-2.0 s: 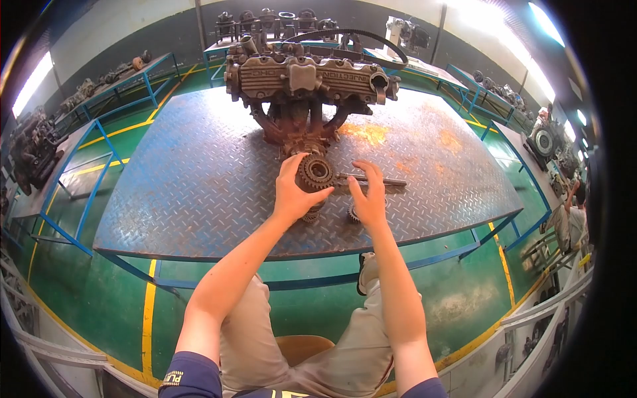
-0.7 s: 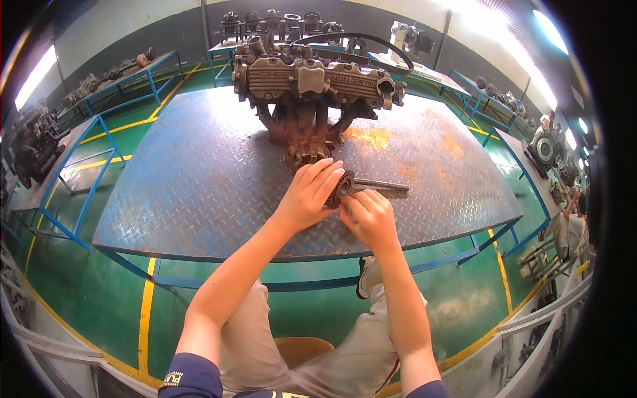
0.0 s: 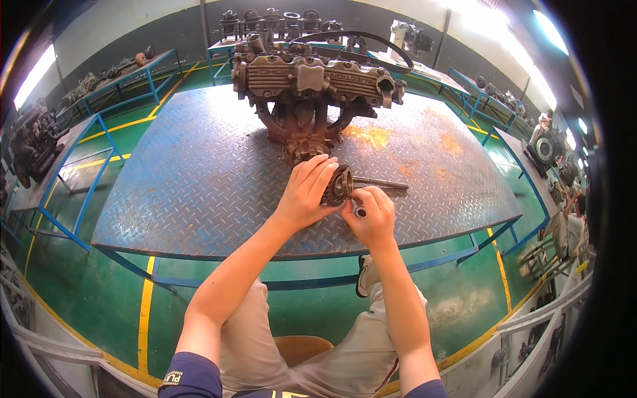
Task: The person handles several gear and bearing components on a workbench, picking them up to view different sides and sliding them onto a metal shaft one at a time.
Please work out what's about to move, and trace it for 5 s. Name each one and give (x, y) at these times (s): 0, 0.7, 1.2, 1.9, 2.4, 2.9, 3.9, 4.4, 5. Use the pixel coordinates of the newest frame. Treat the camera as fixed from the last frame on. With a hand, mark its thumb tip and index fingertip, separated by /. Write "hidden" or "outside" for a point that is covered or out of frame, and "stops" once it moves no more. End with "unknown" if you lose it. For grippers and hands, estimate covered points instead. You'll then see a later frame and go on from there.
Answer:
large toothed steel gear: (336, 186) (336, 183) (299, 163) (263, 181) (264, 182) (260, 181) (260, 187) stops
thin dark metal ring: (347, 185) (377, 183) (364, 192) (366, 203) (356, 214) (358, 216) hidden hidden (361, 216)
small silver gear: (360, 212) (360, 212) (360, 212) (360, 212) (360, 210) (363, 211) (380, 205) stops
left hand: (337, 197)/(335, 165) (336, 198)/(334, 162) (308, 179)/(290, 144) (274, 192)/(256, 170) (274, 192)/(255, 170) (272, 191)/(254, 172) (271, 198)/(254, 178) (267, 202)/(252, 181) (266, 202)/(250, 182)
right hand: (349, 201)/(355, 195) (375, 192)/(380, 187) (362, 199)/(366, 197) (368, 211)/(372, 208) (359, 220)/(363, 215) (366, 221)/(367, 216) (314, 204)/(331, 175) (317, 200)/(328, 180) (317, 196)/(325, 176)

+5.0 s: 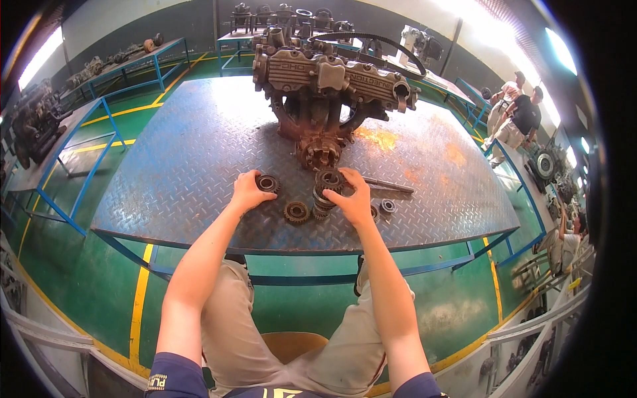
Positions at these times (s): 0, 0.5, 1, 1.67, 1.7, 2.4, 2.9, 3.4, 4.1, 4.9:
medium steel gear with hub: (330, 180) (343, 166) (371, 162) (378, 201) (378, 202) (370, 202) stops
dark steel gear: hidden (328, 192) (328, 192) (328, 192) (328, 192) (322, 190) (321, 191) (322, 190) (323, 189) (328, 179)
left hand: (273, 196)/(258, 175) (277, 194)/(263, 165) (296, 195)/(287, 164) (315, 193)/(311, 162) (318, 194)/(313, 162) (328, 196)/(322, 170) (328, 203)/(320, 175) (328, 201)/(321, 179) (329, 199)/(321, 178) (336, 188)/(326, 167)
right hand: (327, 193)/(336, 173) (345, 173)/(346, 162) (381, 165)/(374, 163) (374, 206)/(381, 197) (373, 208)/(381, 198) (363, 210)/(374, 199) (363, 214)/(375, 199) (365, 216)/(377, 200) (362, 222)/(374, 202) (349, 218)/(368, 189)

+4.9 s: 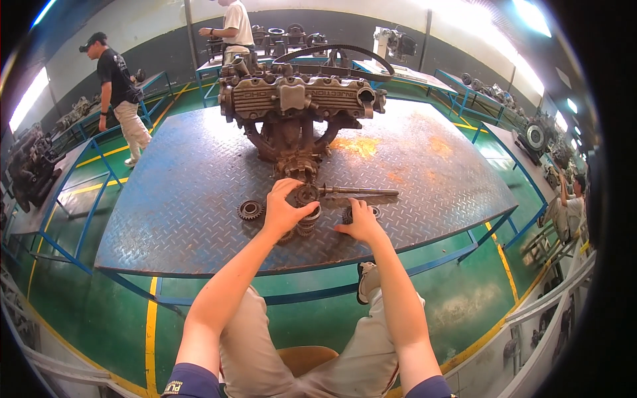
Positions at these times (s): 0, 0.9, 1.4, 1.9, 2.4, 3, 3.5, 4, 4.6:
dark steel gear: (304, 196) (262, 197) (252, 229) (254, 231) (259, 229) (257, 234) stops
wide steel sleeve ring: (310, 212) (306, 210) (307, 210) (308, 202) (330, 182) (358, 205) (358, 212) stops
left hand: (315, 204)/(302, 185) (275, 200)/(260, 191) (261, 237)/(248, 224) (261, 240)/(247, 230) (265, 242)/(252, 229) (309, 226)/(294, 200) (316, 222)/(303, 203) (317, 220)/(303, 203) (310, 211)/(298, 192)
right hand: (337, 230)/(352, 198) (299, 228)/(314, 197) (299, 225)/(315, 197) (299, 217)/(317, 188) (314, 192)/(338, 171) (353, 213)/(368, 192) (351, 224)/(363, 201) (353, 226)/(362, 200) (335, 215)/(348, 182)

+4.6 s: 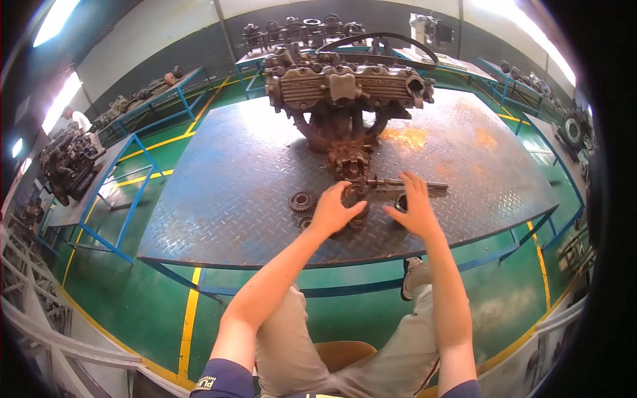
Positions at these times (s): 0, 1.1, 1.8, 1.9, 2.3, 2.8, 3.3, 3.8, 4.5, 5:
dark gear with wide bore: (350, 197) (320, 201) (317, 201) (320, 201) (328, 200) (335, 197) (337, 200) (337, 201) (333, 199) (341, 200)
small toothed steel gear: hidden (359, 208) (361, 200) (363, 196) (362, 187) (365, 175) (403, 173) (438, 185) (435, 204) (434, 206)
left hand: (362, 203)/(349, 184) (330, 207)/(318, 193) (323, 209)/(313, 194) (326, 208)/(317, 192) (334, 208)/(323, 192) (342, 205)/(329, 190) (342, 207)/(332, 193) (340, 207)/(331, 195) (336, 205)/(329, 192) (341, 210)/(342, 189)
right hand: (386, 208)/(400, 174) (352, 222)/(365, 198) (353, 214)/(365, 194) (353, 210)/(367, 191) (351, 201)/(365, 183) (353, 186)/(372, 165) (395, 182)/(413, 161) (427, 192)/(443, 180) (427, 209)/(440, 203) (424, 211)/(442, 203)

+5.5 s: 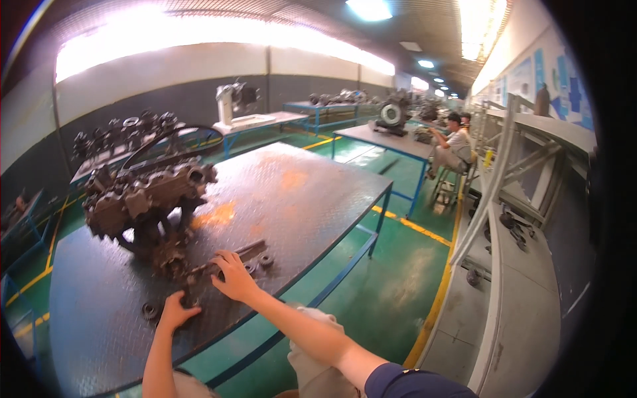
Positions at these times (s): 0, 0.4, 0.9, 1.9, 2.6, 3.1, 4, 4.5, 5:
dark gear with wide bore: (186, 300) (199, 294) hidden hidden hidden hidden hidden hidden hidden
steel gear shaft: (198, 292) (198, 289) (192, 295) (197, 293) (196, 294) (196, 289) (207, 265) (208, 266) (204, 278)
left hand: (199, 311)/(182, 293) (210, 305)/(199, 295) (203, 307)/(195, 297) (208, 309)/(197, 300) (207, 313)/(194, 299) (202, 308)/(192, 296) (205, 289)/(190, 272) (205, 291)/(190, 274) (198, 295)/(186, 277)
right hand: (217, 274)/(217, 255) (206, 300)/(200, 280) (206, 306)/(196, 291) (209, 303)/(201, 291) (203, 310)/(207, 295) (198, 303)/(206, 292) (196, 281)/(203, 277) (197, 280)/(206, 281) (203, 290)/(200, 276)

